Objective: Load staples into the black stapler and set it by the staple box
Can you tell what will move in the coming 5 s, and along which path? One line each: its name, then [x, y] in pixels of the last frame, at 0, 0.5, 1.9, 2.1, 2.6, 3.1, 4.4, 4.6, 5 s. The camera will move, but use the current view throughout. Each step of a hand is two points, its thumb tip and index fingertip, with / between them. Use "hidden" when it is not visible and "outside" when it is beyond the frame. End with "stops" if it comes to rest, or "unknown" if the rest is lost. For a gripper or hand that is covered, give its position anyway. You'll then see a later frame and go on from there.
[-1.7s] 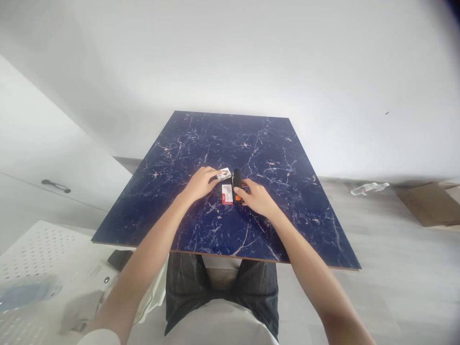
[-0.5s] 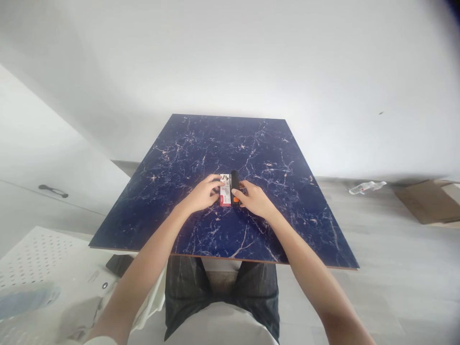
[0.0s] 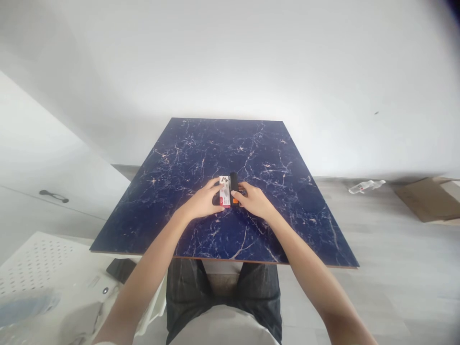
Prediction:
black stapler with orange button: [234, 188] [247, 183] [310, 170] [310, 170] [312, 169] [310, 174] stops
white staple box with picture: [224, 181] [236, 177] [295, 166] stops
red and white staple box: [225, 196] [238, 193] [299, 180] stops
red and white staple box: [226, 205] [239, 200] hidden hidden [296, 188] stops
left hand: [223, 209]/[229, 185] [239, 203]/[241, 184] [302, 193]/[305, 169] [302, 191]/[304, 175] [293, 186]/[293, 169] [232, 181]/[234, 174] [234, 188]/[234, 181] stops
right hand: [234, 192]/[234, 189] [248, 186]/[247, 185] [309, 178]/[310, 174] [309, 178]/[310, 173] [313, 170]/[317, 165] [233, 184]/[230, 169] [232, 188]/[224, 177] stops

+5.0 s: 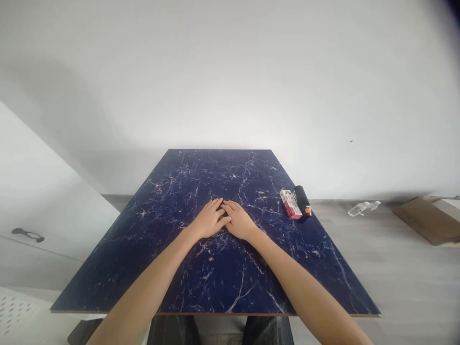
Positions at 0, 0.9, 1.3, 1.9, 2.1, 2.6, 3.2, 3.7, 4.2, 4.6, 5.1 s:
black stapler with orange button: [303, 202] [289, 191] [231, 184] [168, 197] stops
white staple box with picture: [285, 195] [275, 191] [221, 188] [162, 191] stops
red and white staple box: [292, 206] [276, 202] [222, 195] [159, 203] [158, 204] [154, 206] stops
red and white staple box: [293, 216] [276, 210] [237, 211] [159, 212] [156, 214] [151, 214] hidden hidden hidden hidden hidden
left hand: [229, 219]/[230, 210] [214, 200]/[211, 210] [193, 190]/[195, 197] [165, 205]/[167, 196] [163, 207]/[164, 196] [159, 207]/[161, 201] [163, 207]/[162, 204] stops
right hand: [227, 219]/[218, 207] [271, 198]/[289, 181] [220, 198]/[230, 177] [179, 193]/[178, 182] [180, 196]/[174, 189] [185, 191]/[178, 189] [180, 190]/[183, 186] [183, 188]/[182, 187] [186, 186]/[183, 185] [183, 195]/[182, 191] [181, 196]/[178, 185]

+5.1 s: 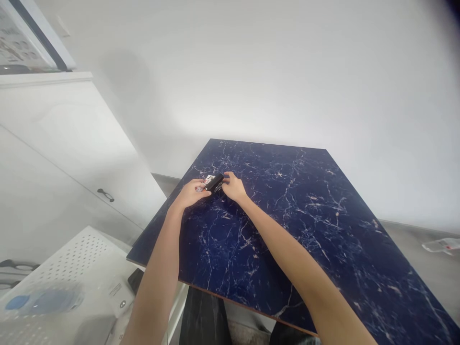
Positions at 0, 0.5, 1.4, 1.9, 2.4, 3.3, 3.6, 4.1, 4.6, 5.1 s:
black stapler with orange button: [214, 183] [214, 184] [213, 187] [213, 185] [219, 187] [221, 186] [221, 187] [223, 185] [228, 188] [224, 187]
white staple box with picture: [209, 179] [209, 179] [209, 179] [209, 179] [215, 180] [214, 183] [214, 183] [214, 183] [224, 183] [219, 183]
red and white staple box: [200, 189] [200, 189] [195, 183] hidden hidden [192, 194] [196, 213] [210, 202] hidden hidden
left hand: [211, 193]/[209, 190] [211, 192]/[209, 189] [195, 189]/[198, 181] [203, 183]/[205, 178] [221, 199]/[220, 182] [196, 197]/[195, 200] [197, 217]/[201, 212] [217, 205]/[210, 184] [227, 204]/[224, 184] [223, 199]/[221, 184]
right hand: [224, 185]/[223, 174] [225, 186]/[222, 176] [204, 200]/[222, 173] [224, 199]/[228, 175] [228, 197]/[225, 178] [214, 200]/[222, 175] [222, 200]/[226, 173] [230, 196]/[233, 170] [237, 197]/[234, 173] [229, 195]/[234, 173]

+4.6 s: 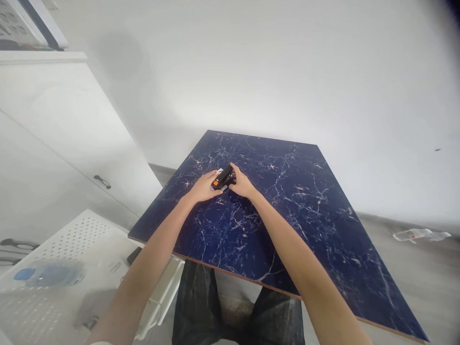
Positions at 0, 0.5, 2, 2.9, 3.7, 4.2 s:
left hand: [221, 192]/[219, 173] [218, 187]/[217, 174] [260, 212]/[261, 201] [255, 211]/[260, 203] [212, 176]/[209, 165] [220, 186]/[221, 172]
right hand: [231, 186]/[230, 163] [224, 184]/[229, 163] [257, 215]/[257, 200] [256, 215]/[256, 200] [242, 196]/[241, 183] [224, 186]/[222, 182]

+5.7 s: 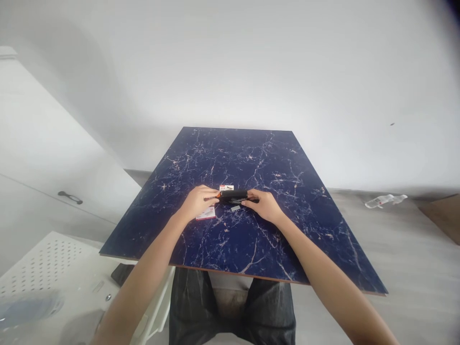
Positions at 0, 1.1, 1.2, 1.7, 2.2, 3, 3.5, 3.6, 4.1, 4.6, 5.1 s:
red and white staple box: [206, 213] [206, 213] [206, 213] [206, 213] [206, 213] [206, 213] [206, 213] [206, 213] [206, 213] [206, 213] [210, 196]
silver strip of staples: [235, 208] [237, 210] [240, 209] [249, 196] [251, 197] hidden hidden hidden hidden hidden hidden
left hand: [220, 199]/[222, 195] [215, 198]/[218, 192] [215, 198]/[218, 192] [215, 198]/[218, 193] [215, 199]/[218, 191] [217, 201]/[220, 188] [224, 204]/[225, 188] [220, 197]/[223, 186] [213, 196]/[217, 184] [219, 201]/[222, 185] [207, 196]/[207, 187]
right hand: [244, 202]/[243, 198] [241, 212]/[237, 216] [246, 209]/[242, 211] [254, 197]/[251, 198] [257, 195]/[255, 197] [250, 204]/[245, 196] [252, 200]/[251, 193] [257, 197]/[256, 191] stops

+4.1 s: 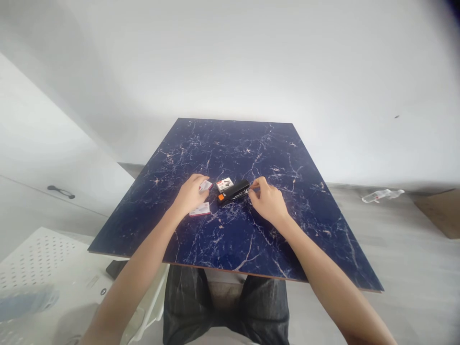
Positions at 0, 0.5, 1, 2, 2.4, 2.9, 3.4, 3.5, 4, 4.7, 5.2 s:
black stapler with orange button: [234, 192] [236, 192] [235, 193] [236, 192] [237, 193] [238, 193] [238, 194] [238, 193] [238, 193] [245, 192] [250, 191]
white staple box with picture: [225, 184] [225, 184] [225, 184] [238, 177] [233, 179] [229, 181] [229, 180] [229, 180] [228, 181] [228, 181] [239, 180]
red and white staple box: [200, 209] [200, 209] [203, 192] hidden hidden hidden hidden hidden hidden hidden hidden
red and white staple box: [205, 186] [208, 190] [199, 186] [223, 191] [225, 197] [227, 201] [227, 200] [227, 200] [226, 200] [227, 200] [240, 198]
left hand: [208, 191]/[212, 179] [213, 197]/[217, 180] [201, 192]/[201, 182] [212, 203]/[233, 177] [223, 210]/[238, 189] [227, 211]/[238, 191] [230, 214]/[236, 190] [229, 215]/[236, 189] [228, 213]/[236, 188] [223, 211]/[235, 190] [236, 212]/[243, 190]
right hand: [253, 191]/[253, 186] [251, 191]/[251, 184] [250, 192]/[250, 184] [242, 200]/[247, 175] [240, 206]/[243, 176] [243, 208]/[240, 177] stops

